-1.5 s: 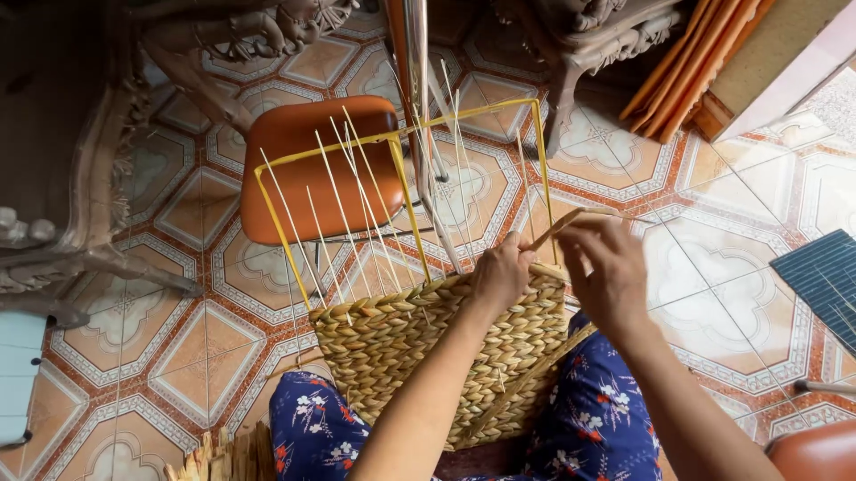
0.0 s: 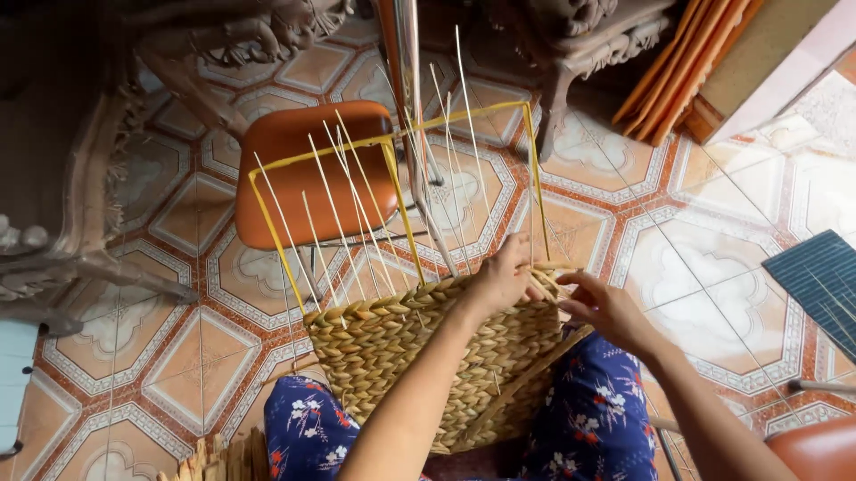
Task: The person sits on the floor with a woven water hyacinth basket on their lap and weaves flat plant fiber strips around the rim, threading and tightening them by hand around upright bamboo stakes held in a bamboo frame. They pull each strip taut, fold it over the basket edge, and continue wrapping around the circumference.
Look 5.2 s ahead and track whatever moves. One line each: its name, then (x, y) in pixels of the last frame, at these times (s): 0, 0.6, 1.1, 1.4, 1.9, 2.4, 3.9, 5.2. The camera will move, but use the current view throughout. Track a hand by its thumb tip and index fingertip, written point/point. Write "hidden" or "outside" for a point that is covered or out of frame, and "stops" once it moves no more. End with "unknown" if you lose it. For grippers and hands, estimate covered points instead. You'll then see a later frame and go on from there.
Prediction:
long fiber weaving strip: (555, 278) (610, 232) (536, 207) (551, 220) (576, 236) (652, 241) (497, 264) (512, 248)
left hand: (528, 260)/(527, 228) (550, 257)/(541, 255) (534, 245)/(528, 252) (541, 256)/(538, 257) (539, 251)/(535, 257) (561, 264)/(553, 243) (517, 242)/(504, 242) (491, 223)/(515, 222)
right hand: (563, 299)/(561, 280) (578, 247)/(571, 245) (558, 228)/(552, 218) (550, 235)/(539, 229) (603, 220)/(593, 222) (712, 220)/(695, 206) (553, 268)/(549, 235) (536, 243)/(530, 238)

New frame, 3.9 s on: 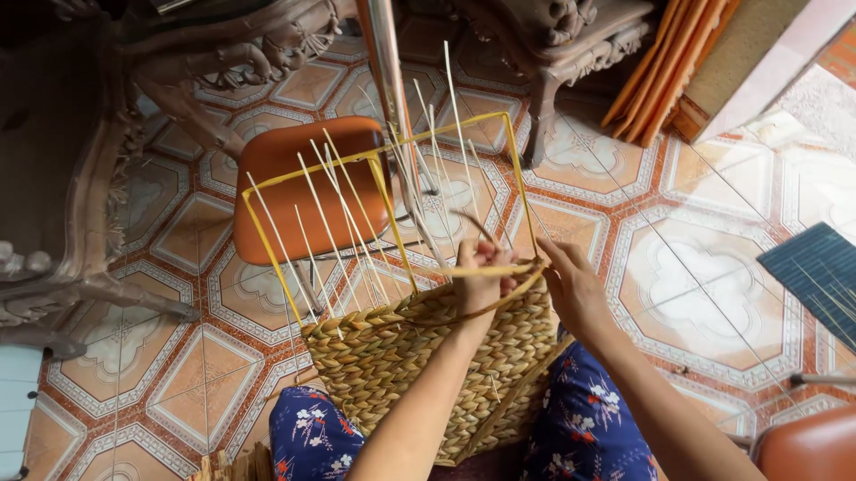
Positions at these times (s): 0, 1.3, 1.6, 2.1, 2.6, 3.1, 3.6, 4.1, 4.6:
long fiber weaving strip: (488, 271) (500, 255) (419, 290) (491, 276) (446, 350) (448, 382) (456, 284) (452, 303) (438, 358)
flat tan fiber strip: (523, 383) (523, 383) (523, 383) (523, 383) (523, 383) (523, 383) (523, 383) (523, 382) (520, 366)
left hand: (507, 250)/(495, 250) (479, 232)/(503, 230) (497, 258)/(478, 225) (489, 280)/(483, 275) (490, 267)/(481, 258) (513, 269)/(510, 271) (467, 272)/(454, 269) (449, 293)/(444, 287) (542, 349)/(542, 317)
right hand: (544, 273)/(538, 242) (526, 250)/(520, 246) (523, 253)/(516, 245) (521, 251)/(525, 251) (508, 266)/(505, 255) (512, 255)/(510, 254) (511, 251)/(512, 251) (574, 332)/(572, 311) (555, 343)/(546, 327)

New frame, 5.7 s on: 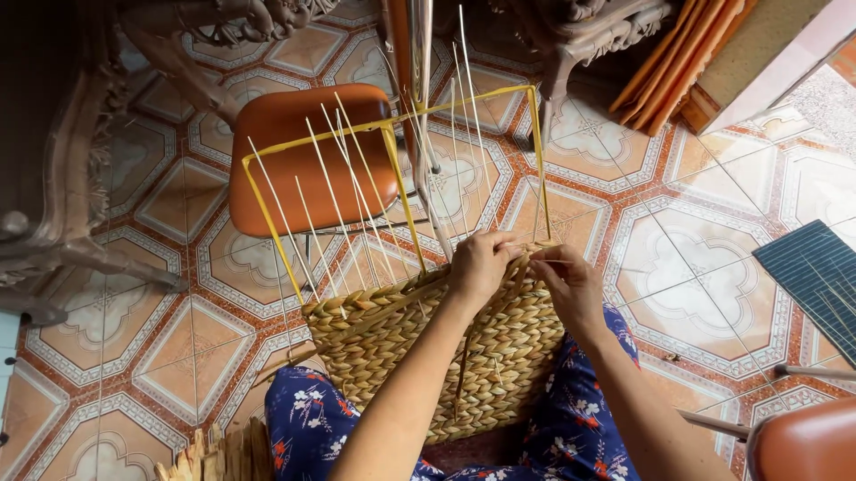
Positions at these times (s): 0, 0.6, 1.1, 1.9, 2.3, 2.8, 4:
woven water hyacinth basket on yellow frame: (433, 317) (434, 315) (436, 321) (433, 324) (431, 324) (436, 319) (450, 330)
long fiber weaving strip: (465, 347) (465, 347) (461, 382) (437, 229) (425, 250) (392, 266) hidden
flat tan fiber strip: (401, 307) (388, 325) (385, 333) (369, 343) stops
left hand: (518, 248)/(515, 237) (521, 278)/(494, 243) (490, 275)/(487, 249) (511, 280)/(501, 280) (476, 215)/(489, 233) (456, 263)/(457, 259) (347, 356)/(316, 319)
right hand: (535, 263)/(535, 260) (514, 225)/(517, 224) (515, 244)/(504, 229) (505, 240)/(507, 234) (504, 237)/(505, 236) (502, 236)/(503, 233) (552, 310)/(549, 260)

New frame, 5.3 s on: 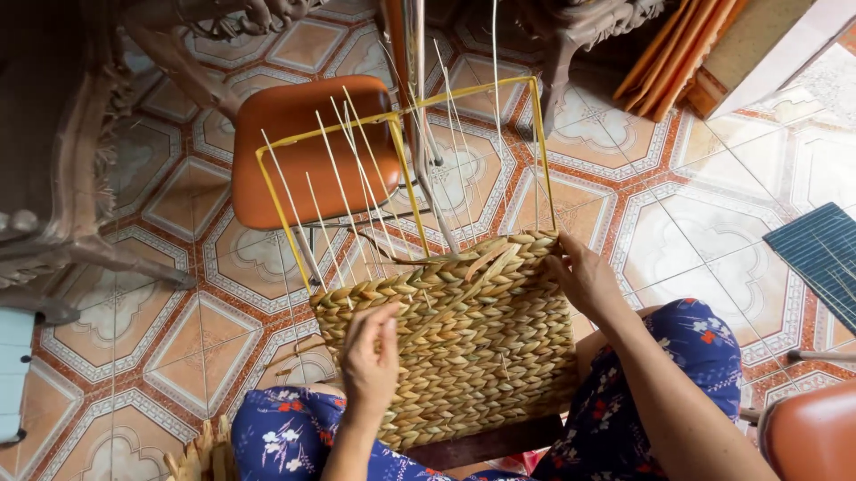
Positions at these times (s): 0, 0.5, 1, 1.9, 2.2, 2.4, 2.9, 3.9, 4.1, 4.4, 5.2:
flat tan fiber strip: (435, 307) (408, 336) (377, 306) (270, 213) (381, 306) (380, 292) (392, 285) (442, 272) (388, 308) (428, 221) (384, 262)
left hand: (393, 319)/(396, 306) (502, 284)/(496, 247) (487, 262)/(488, 251) (463, 224)/(485, 226) (477, 262)/(472, 253) (483, 263)/(473, 254) (481, 306)/(477, 295) (433, 252)/(438, 240) (492, 278)/(486, 265) (474, 247)/(475, 259) (478, 281)/(461, 255)
right hand: (551, 257)/(557, 244) (537, 244)/(536, 225) (500, 266)/(496, 239) (501, 249)/(496, 248) (498, 249)/(501, 245) (502, 243)/(505, 241) (505, 264)/(493, 242) (487, 266)/(484, 256) (489, 258)/(492, 249) (495, 257)/(495, 248) (487, 252)/(492, 246)

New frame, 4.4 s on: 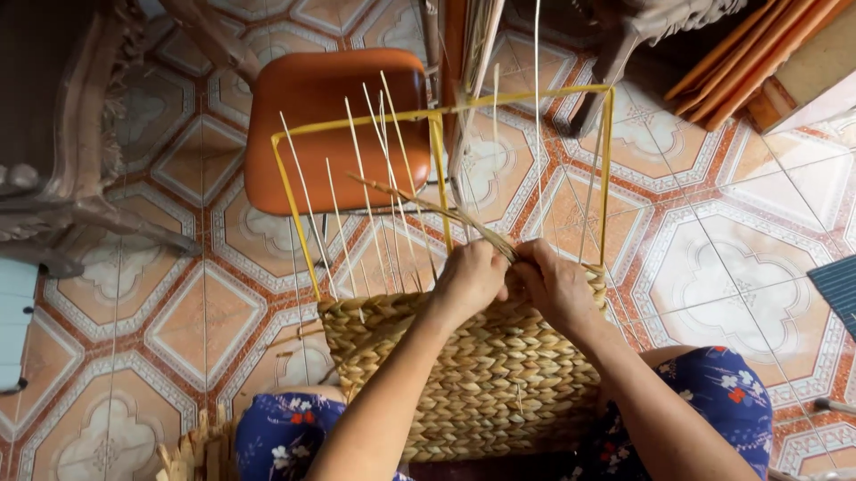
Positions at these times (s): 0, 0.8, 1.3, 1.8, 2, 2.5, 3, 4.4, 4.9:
flat tan fiber strip: (448, 214) (397, 257) (360, 288) (271, 256) (354, 320) (369, 322) hidden (433, 240) (381, 357)
left hand: (498, 250)/(498, 262) (500, 291)/(483, 260) (489, 271)/(476, 260) (487, 272)/(498, 264) (466, 286)/(452, 261) (473, 305)/(460, 292) (483, 317)/(467, 292) (478, 256)/(477, 263) (474, 281)/(462, 254)
right hand: (520, 264)/(522, 253) (513, 257)/(518, 250) (496, 275)/(499, 260) (505, 263)/(502, 258) (494, 271)/(492, 268) (496, 281)/(491, 266) (497, 278)/(482, 265) (498, 265)/(497, 260) (488, 274)/(486, 263)

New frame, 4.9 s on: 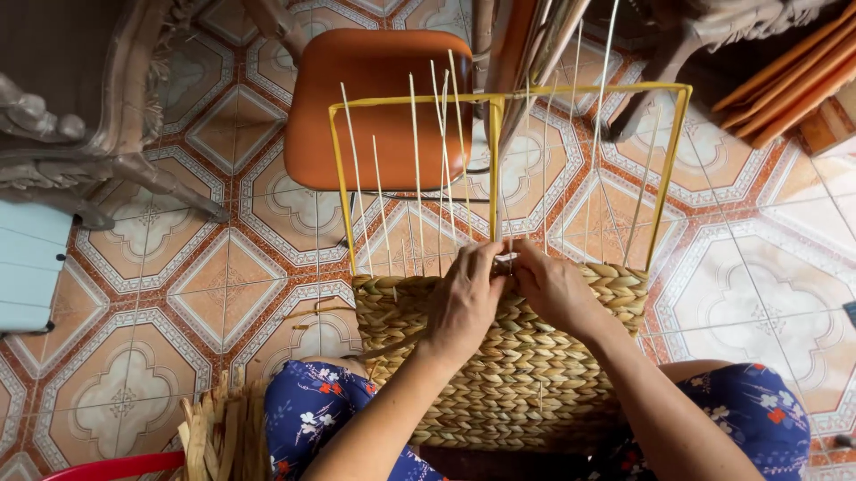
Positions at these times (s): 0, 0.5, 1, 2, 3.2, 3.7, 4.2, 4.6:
woven water hyacinth basket on yellow frame: (496, 322) (491, 321) (504, 327) (516, 283) (500, 310) (496, 317) stops
flat tan fiber strip: (401, 341) (458, 309) (458, 309) (458, 309) (458, 309) hidden hidden hidden
yellowish fiber strip: hidden hidden hidden (240, 418) outside (403, 319) (410, 312) (408, 324)
left hand: (504, 275)/(496, 246) (443, 294)/(447, 280) (396, 324)/(365, 303) (265, 394)/(265, 384) (54, 464)/(37, 437) (502, 272)/(496, 265) (513, 265)/(506, 268) (505, 284)/(501, 258)
right hand: (517, 270)/(515, 258) (598, 263)/(598, 241) (634, 320)/(636, 290) (642, 310)/(641, 293) (636, 314)/(634, 291) (524, 252)/(526, 240) (533, 285)/(536, 282) (523, 237)/(526, 238)

